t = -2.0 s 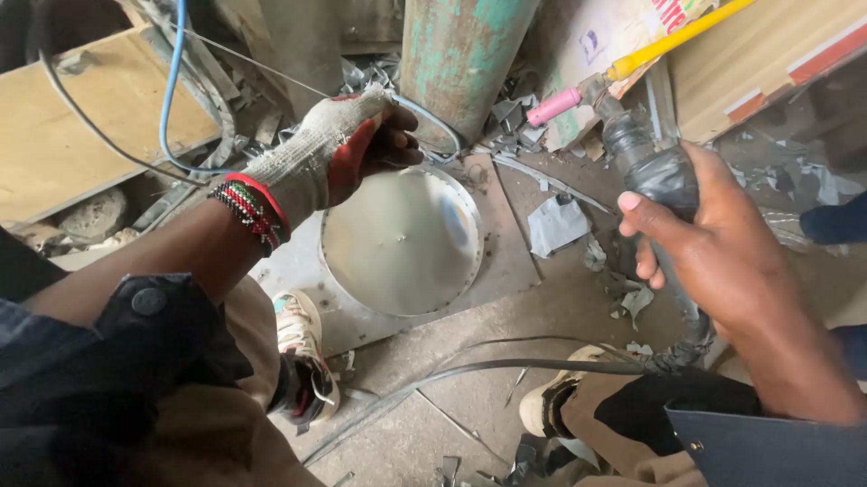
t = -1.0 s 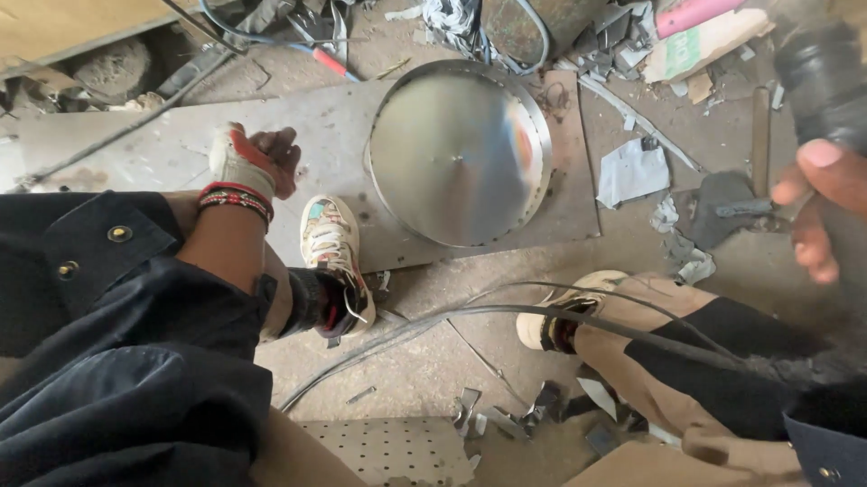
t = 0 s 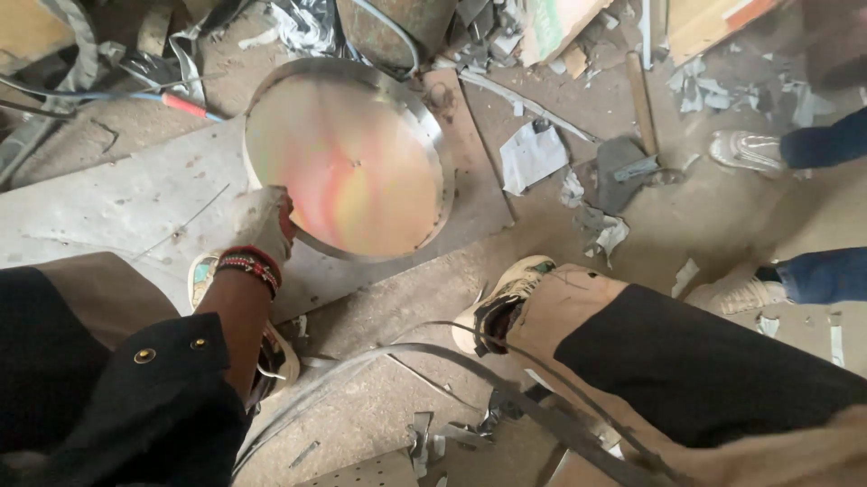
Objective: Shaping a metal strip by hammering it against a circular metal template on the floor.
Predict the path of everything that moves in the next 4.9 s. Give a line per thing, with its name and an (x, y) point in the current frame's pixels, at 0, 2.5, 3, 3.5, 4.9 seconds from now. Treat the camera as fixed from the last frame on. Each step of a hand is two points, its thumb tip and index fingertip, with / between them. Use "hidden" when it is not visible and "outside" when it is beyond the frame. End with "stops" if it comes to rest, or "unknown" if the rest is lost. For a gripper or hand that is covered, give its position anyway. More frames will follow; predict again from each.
round steel pan with welded rim strip: (349, 160) hidden hidden (438, 209) (340, 158)
ball-peen hammer with wooden handle: (643, 115) (657, 166) (674, 195) (720, 204) (777, 172)
right hand: (700, 255)/(676, 238) (644, 196)/(661, 169) (637, 224)/(641, 219) (844, 203)/(784, 187) unknown

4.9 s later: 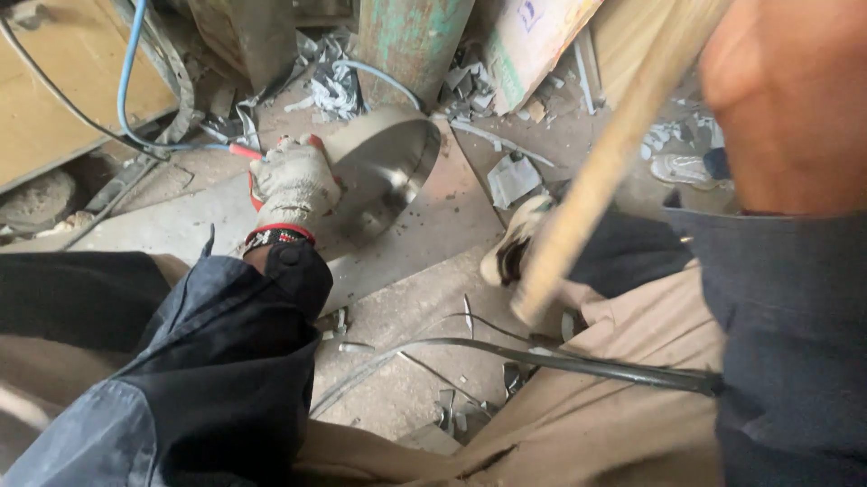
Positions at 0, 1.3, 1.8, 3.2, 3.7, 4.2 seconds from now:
round steel pan with welded rim strip: (368, 179) (396, 173) (409, 164) (344, 190) (370, 192) (393, 178)
ball-peen hammer with wooden handle: (626, 129) (515, 171) (599, 174) (479, 143) (478, 192) (502, 215)
left hand: (330, 176)/(313, 142) (380, 189)/(348, 150) (431, 171)/(416, 106) (330, 194)/(284, 154) (370, 195)/(332, 139) (398, 182)/(375, 114)
right hand: outside (468, 111)/(464, 97) (578, 82)/(575, 70) (434, 69)/(431, 35) (427, 129)/(436, 113) (454, 160)/(463, 155)

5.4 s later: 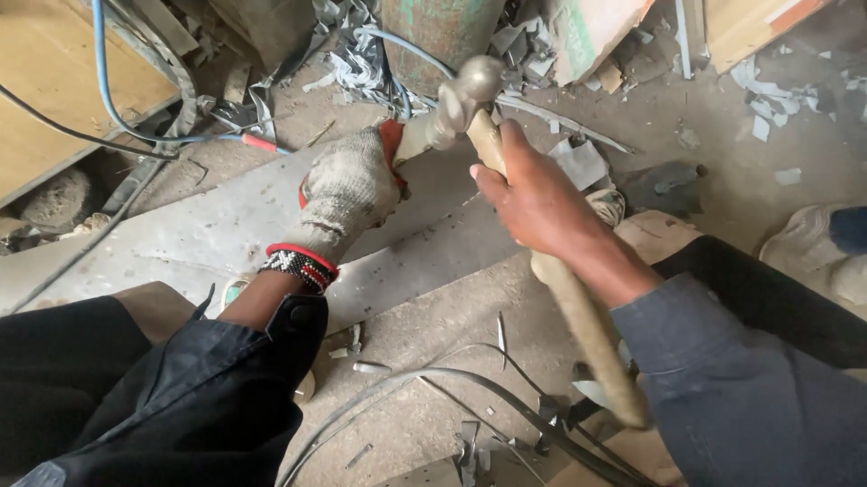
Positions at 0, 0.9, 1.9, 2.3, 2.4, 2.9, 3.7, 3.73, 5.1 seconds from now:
ball-peen hammer with wooden handle: (545, 243) (544, 222) (555, 222) (557, 251) (564, 239) (596, 176) (546, 223) (547, 230) (573, 209)
left hand: (414, 185)/(400, 144) (397, 188)/(385, 163) (420, 179)/(397, 148) (402, 201)/(392, 168) (396, 207)/(389, 178) (375, 202)/(374, 177) (377, 202)/(381, 173) stops
right hand: (492, 154)/(511, 133) (480, 140)/(504, 127) (492, 144)/(515, 95) (493, 174)/(512, 146) (505, 163)/(524, 142) (545, 41)/(560, 50) (500, 131)/(510, 127) (494, 155)/(498, 151) (516, 103)/(527, 104)

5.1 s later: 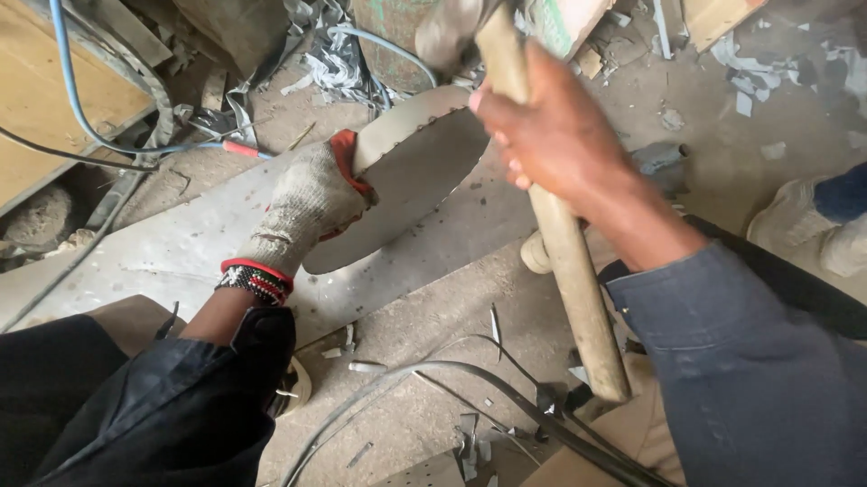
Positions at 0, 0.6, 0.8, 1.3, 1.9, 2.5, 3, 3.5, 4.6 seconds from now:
round steel pan with welded rim strip: (397, 179) (399, 177) (397, 179) (414, 167) (394, 172) (394, 179) (388, 180) stops
ball-peen hammer with wooden handle: (545, 196) (541, 171) (526, 193) (571, 182) (540, 239) (531, 235) (522, 264) (518, 248) (549, 208)
left hand: (361, 199)/(361, 170) (369, 198)/(366, 171) (369, 197)/(370, 167) (380, 210)/(362, 121) (362, 201)/(349, 172) (368, 197)/(357, 163) (365, 193)/(362, 156) (379, 196)/(370, 146) (349, 212)/(317, 162)
right hand: (480, 93)/(492, 94) (467, 82)/(480, 51) (454, 129)/(479, 78) (500, 62)/(516, 68) (481, 151)/(485, 139) (464, 145)/(466, 141) (461, 170)/(466, 165) (456, 164)/(463, 160) (506, 109)/(506, 112)

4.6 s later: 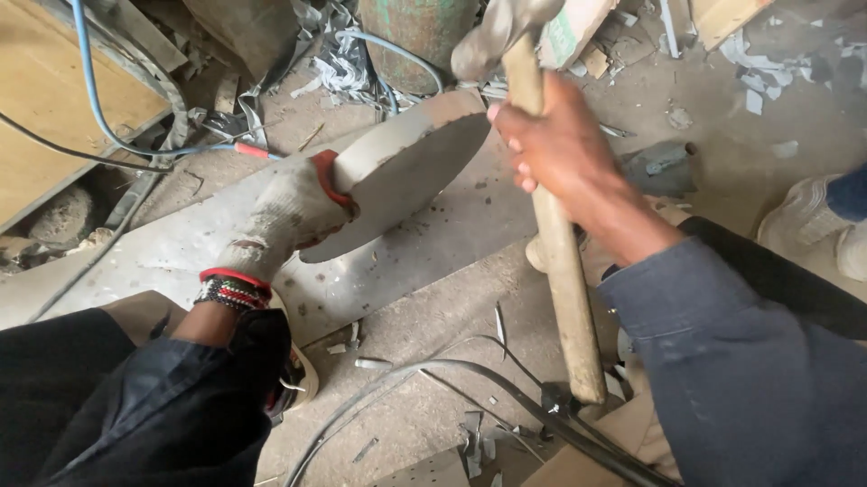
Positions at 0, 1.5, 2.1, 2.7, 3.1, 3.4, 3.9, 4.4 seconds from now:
ball-peen hammer with wooden handle: (549, 203) (521, 254) (514, 238) (550, 140) (549, 245) (566, 141) (561, 136) (553, 161)
left hand: (356, 210)/(325, 162) (369, 184)/(354, 160) (382, 187)/(361, 136) (363, 203)/(349, 174) (364, 197)/(350, 168) (360, 193)/(352, 165) (380, 186)/(368, 134) (380, 183)/(368, 145)
right hand: (506, 107)/(507, 110) (439, 176)/(450, 176) (453, 175)/(466, 163) (498, 33)/outside (490, 147)/(500, 147) (525, 50)/(549, 54) (516, 38)/(519, 48) (492, 77)/(498, 86)

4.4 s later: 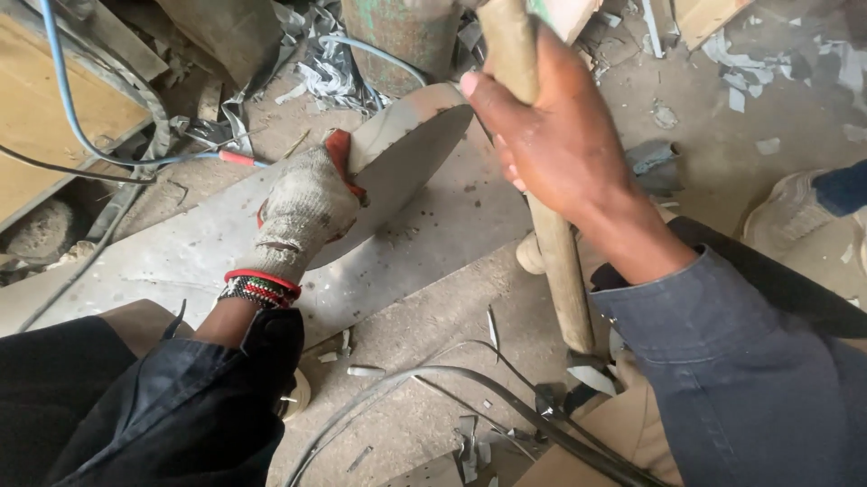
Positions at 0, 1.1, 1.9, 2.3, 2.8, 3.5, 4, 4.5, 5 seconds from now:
round steel pan with welded rim strip: (383, 173) (396, 170) (386, 174) (363, 184) (366, 183) (356, 184) (357, 187) (353, 188) (371, 177)
ball-peen hammer with wooden handle: (539, 169) (531, 149) (527, 235) (520, 170) (541, 150) (488, 218) (477, 197) (502, 234) (524, 130)
left hand: (367, 191)/(355, 153) (387, 174)/(372, 140) (368, 210)/(347, 182) (329, 204)/(319, 183) (329, 202)/(321, 183) (338, 194)/(318, 152) (352, 191)/(328, 149) (338, 213)/(302, 174) (337, 207)/(321, 182)
right hand: (475, 86)/(482, 94) (465, 98)/(480, 96) (465, 167)/(469, 170) (472, 105)/(486, 108) (492, 63)/(507, 62) (431, 153)/(432, 151) (423, 163)/(430, 153) (440, 169)/(450, 174) (470, 69)/(490, 81)

